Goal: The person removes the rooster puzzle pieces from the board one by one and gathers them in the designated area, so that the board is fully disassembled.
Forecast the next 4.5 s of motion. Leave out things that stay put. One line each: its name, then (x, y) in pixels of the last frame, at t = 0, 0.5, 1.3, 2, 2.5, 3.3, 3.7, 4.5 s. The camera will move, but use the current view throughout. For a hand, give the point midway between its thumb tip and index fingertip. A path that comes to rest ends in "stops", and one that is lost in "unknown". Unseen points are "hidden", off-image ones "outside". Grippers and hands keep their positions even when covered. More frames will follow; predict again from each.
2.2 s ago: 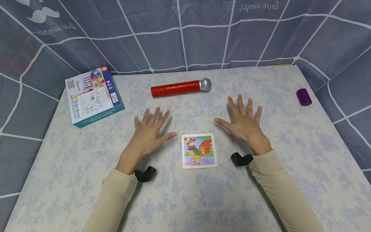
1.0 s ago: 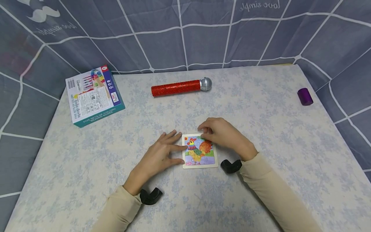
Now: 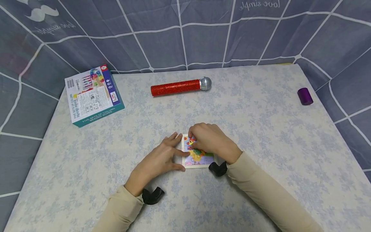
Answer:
rooster head puzzle piece with sun: (189, 141) (188, 141) (189, 141) (187, 141) (200, 137) (224, 137) stops
right hand: (189, 143) (189, 143) (189, 142) (185, 138) (199, 132) (224, 133) (224, 133) (219, 132)

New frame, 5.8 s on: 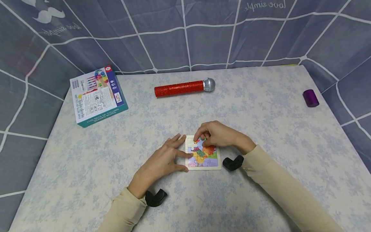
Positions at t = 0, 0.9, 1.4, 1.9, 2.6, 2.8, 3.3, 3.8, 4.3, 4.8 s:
blue sky puzzle piece: (201, 142) (201, 141) (201, 141) (200, 141) (216, 140) (224, 141) (239, 140) stops
right hand: (197, 144) (198, 142) (198, 142) (198, 140) (215, 137) (223, 138) (237, 137) stops

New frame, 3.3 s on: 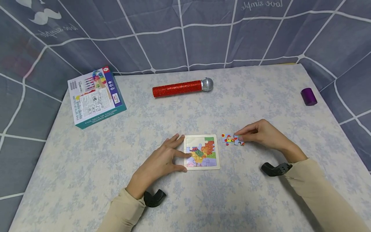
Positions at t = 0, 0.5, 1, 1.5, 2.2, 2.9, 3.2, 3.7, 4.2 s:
right hand: (236, 137) (236, 135) (237, 135) (238, 136) (225, 135) (204, 140) (204, 138) (204, 138) (200, 140)

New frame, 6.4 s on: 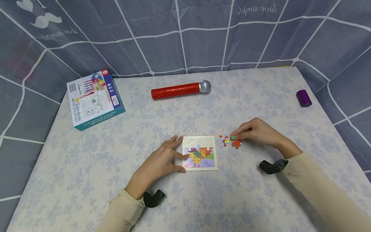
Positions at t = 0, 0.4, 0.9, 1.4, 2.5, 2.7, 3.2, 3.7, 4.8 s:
orange tail puzzle piece with green corner: (235, 142) (248, 140) stops
right hand: (233, 137) (246, 135) (246, 135) (246, 135) (247, 134) (246, 132) (207, 145) (191, 153) (191, 154)

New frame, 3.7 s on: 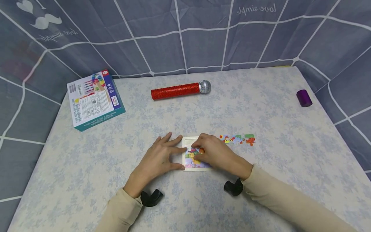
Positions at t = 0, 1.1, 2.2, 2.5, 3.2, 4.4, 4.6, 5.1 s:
rooster chest puzzle piece: (190, 153) (190, 153) (190, 153) (190, 152) (190, 152) (226, 152) stops
right hand: (191, 153) (191, 154) (191, 155) (191, 155) (192, 152) (227, 152) stops

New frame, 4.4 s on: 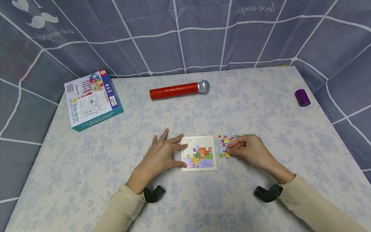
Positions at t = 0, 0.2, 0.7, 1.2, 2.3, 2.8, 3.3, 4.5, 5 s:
green and yellow rooster body puzzle piece: (198, 154) (198, 154) (198, 154) (198, 154) (198, 154) (198, 154) (199, 153) (238, 153) (238, 153)
right hand: (225, 151) (226, 151) (226, 152) (215, 149) (201, 154) (201, 154) (201, 150) (240, 149) (240, 149)

